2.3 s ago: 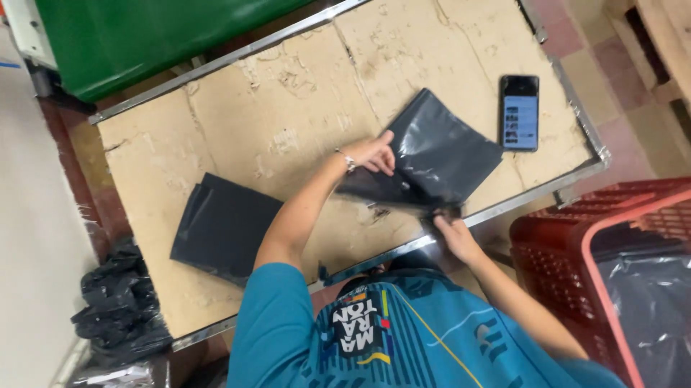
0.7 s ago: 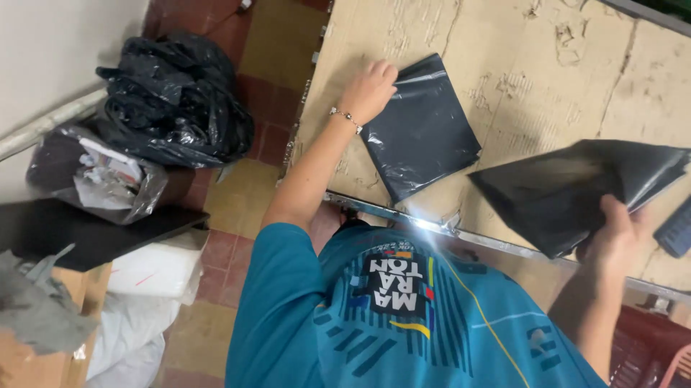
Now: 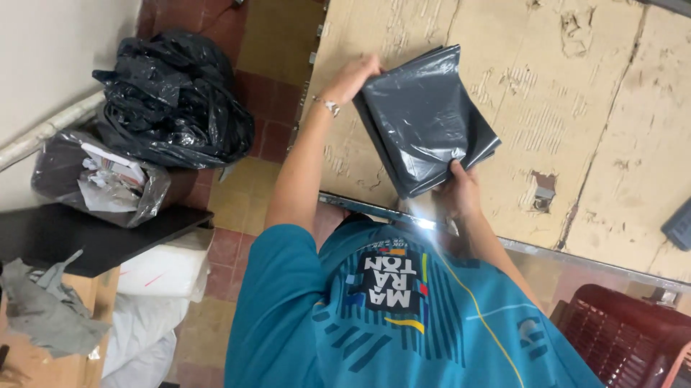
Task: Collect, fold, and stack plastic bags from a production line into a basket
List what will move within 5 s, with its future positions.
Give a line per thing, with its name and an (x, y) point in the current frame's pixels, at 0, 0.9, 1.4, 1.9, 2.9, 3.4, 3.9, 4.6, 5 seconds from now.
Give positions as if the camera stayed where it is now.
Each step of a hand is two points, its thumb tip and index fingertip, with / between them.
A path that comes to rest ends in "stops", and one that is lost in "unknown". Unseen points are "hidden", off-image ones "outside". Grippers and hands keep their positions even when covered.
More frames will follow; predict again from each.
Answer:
black plastic bag: (423, 127) (542, 176) outside outside hidden hidden hidden hidden hidden
black plastic bag: (419, 116) (521, 168) outside outside outside hidden hidden hidden hidden
black plastic bag: hidden hidden hidden hidden hidden outside outside (601, 223) (506, 110)
left hand: (374, 63)/(379, 86) (508, 151)/(524, 130) outside outside/(674, 375) outside outside outside (399, 285)/(374, 270) (537, 32)/outside
right hand: (451, 163)/(456, 155) (515, 182)/(568, 143) outside outside outside (684, 84)/(661, 73) outside/(670, 36) (555, 240)/(532, 231) (542, 130)/(548, 120)

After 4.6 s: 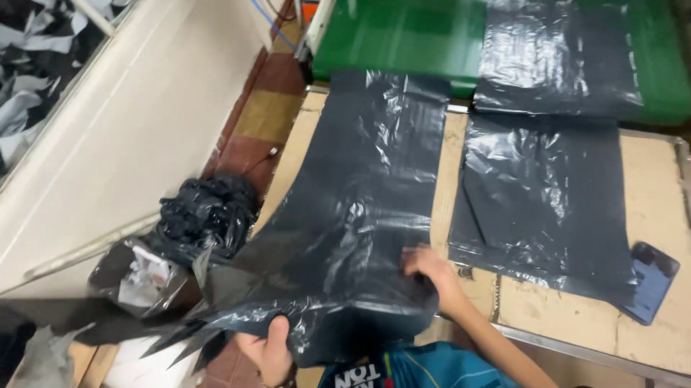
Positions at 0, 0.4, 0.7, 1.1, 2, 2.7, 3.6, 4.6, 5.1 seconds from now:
black plastic bag: (351, 221) (362, 183) (365, 168) (358, 170) (369, 174) (359, 215) (351, 216) (384, 229) (350, 218)
black plastic bag: (548, 151) (548, 151) (548, 151) (548, 151) (548, 151) (548, 151) (548, 151) (548, 151) (545, 179)
left hand: (283, 313)/(269, 303) (310, 131)/(308, 117) (304, 216)/(292, 220) (292, 238)/(286, 236) (368, 177)/(371, 177) (315, 186)/(308, 176) (314, 263)/(314, 233) (338, 217)/(330, 218) (370, 185)/(362, 178)
right hand: (414, 276)/(408, 275) (429, 205)/(437, 198) (420, 189)/(442, 193) (426, 252)/(438, 249) (422, 136)/(430, 122) (430, 256)/(422, 245) (368, 229)/(379, 200) (406, 248)/(399, 259) (582, 231)/(606, 232)

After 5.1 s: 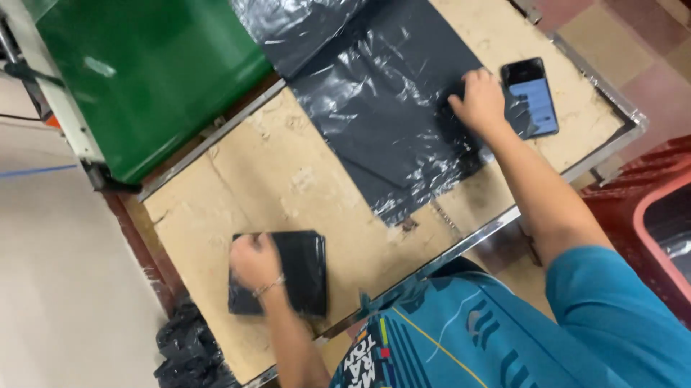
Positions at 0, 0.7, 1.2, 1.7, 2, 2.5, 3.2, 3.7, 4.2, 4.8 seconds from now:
black plastic bag: (383, 92) (399, 80) (395, 81) (381, 53) (412, 146) (453, 314) (379, 127) (378, 112) (386, 114) (389, 171)
left hand: (265, 237)/(253, 239) (346, 132)/(345, 137) (360, 166)/(336, 156) (394, 199)/(381, 173) (359, 292)/(372, 272) outside/(395, 385) (315, 159)/(306, 167) (390, 128)/(379, 111) (314, 128)/(344, 119) (355, 228)/(339, 209)
right hand: (449, 103)/(465, 87) (455, 87)/(484, 60) (468, 88)/(486, 72) (458, 50)/(456, 34) (577, 128)/(542, 97) (650, 223)/(652, 187) (403, 54)/(414, 34) (396, 54)/(419, 28) (409, 50)/(412, 38) (497, 139)/(468, 126)

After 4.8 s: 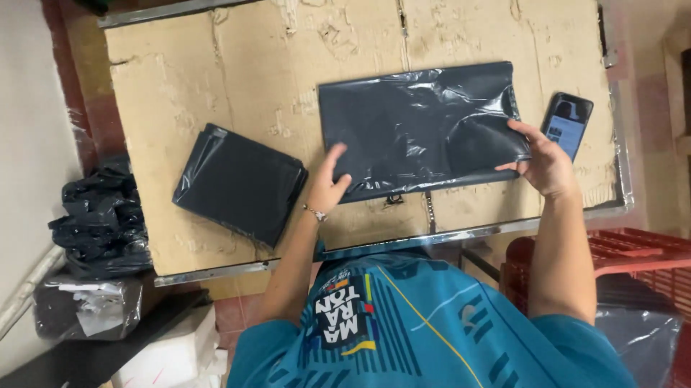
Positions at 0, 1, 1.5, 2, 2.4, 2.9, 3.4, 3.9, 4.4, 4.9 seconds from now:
black plastic bag: (240, 185) (240, 185) (240, 185) (240, 185) (240, 185) (247, 180) (248, 210) (570, 320) (569, 334) (564, 330)
black plastic bag: (419, 129) (442, 146) (472, 157) (484, 157) (350, 188) (239, 178) (251, 215) (608, 354) (594, 352) (586, 346)
left hand: (345, 170)/(338, 143) (396, 226)/(390, 225) (422, 117)/(415, 127) (451, 127)/(440, 118) (262, 220)/(243, 211) (189, 172)/(176, 173) (230, 183)/(221, 167) (585, 332)/(637, 286) (598, 328)/(581, 310) (598, 307)/(574, 298)
right hand: (528, 150)/(507, 124) (416, 218)/(411, 191) (486, 208)/(474, 204) (497, 201)/(494, 205) (364, 194)/(374, 178) (275, 211)/(280, 203) (263, 224)/(288, 164) (600, 371)/(610, 371) (599, 369)/(588, 370) (593, 380)/(603, 372)

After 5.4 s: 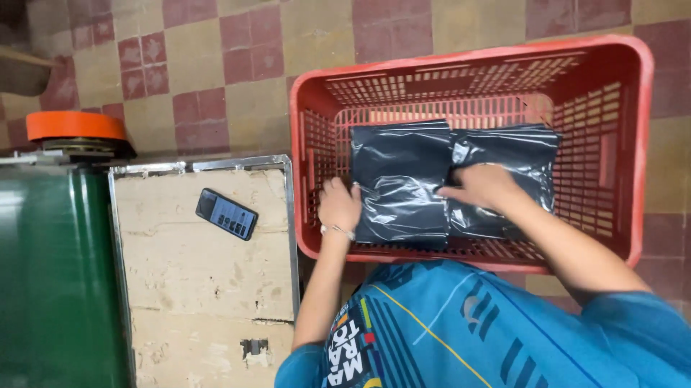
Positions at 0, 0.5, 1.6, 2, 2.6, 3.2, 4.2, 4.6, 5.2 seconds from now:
black plastic bag: hidden hidden outside (34, 346) (163, 334) stops
left hand: (360, 185)/(348, 185) (419, 237)/(395, 242) outside outside outside outside outside outside outside
right hand: (436, 188)/(455, 182) (359, 179)/(346, 154) (117, 321)/(129, 320) (105, 326)/(117, 318) outside outside/(237, 378) outside outside outside

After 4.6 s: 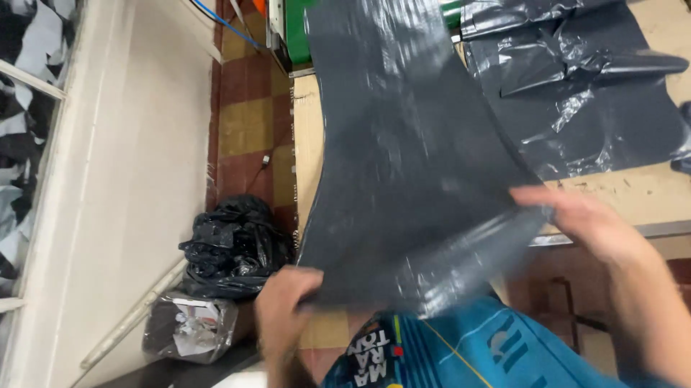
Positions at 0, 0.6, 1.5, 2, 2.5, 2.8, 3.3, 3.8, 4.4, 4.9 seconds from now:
black plastic bag: (405, 172) (396, 124) (390, 124) (394, 123) (399, 130) (405, 158) (412, 165) (417, 168) (430, 184) (394, 170)
left hand: (308, 304)/(319, 286) (261, 105)/(287, 110) (343, 216)/(339, 218) (421, 159)/(411, 140) (344, 127)/(376, 129) (308, 145)/(318, 149) (393, 161)/(377, 142) (370, 244)/(360, 224) (379, 183)/(369, 182) (374, 149)/(360, 144)
right hand: (555, 218)/(519, 198) (478, 78)/(472, 69) (480, 184)/(490, 164) (430, 92)/(429, 66) (423, 88)/(428, 80) (470, 167)/(463, 167) (422, 174)/(421, 155) (403, 214)/(404, 175) (453, 210)/(443, 213) (676, 83)/(662, 85)

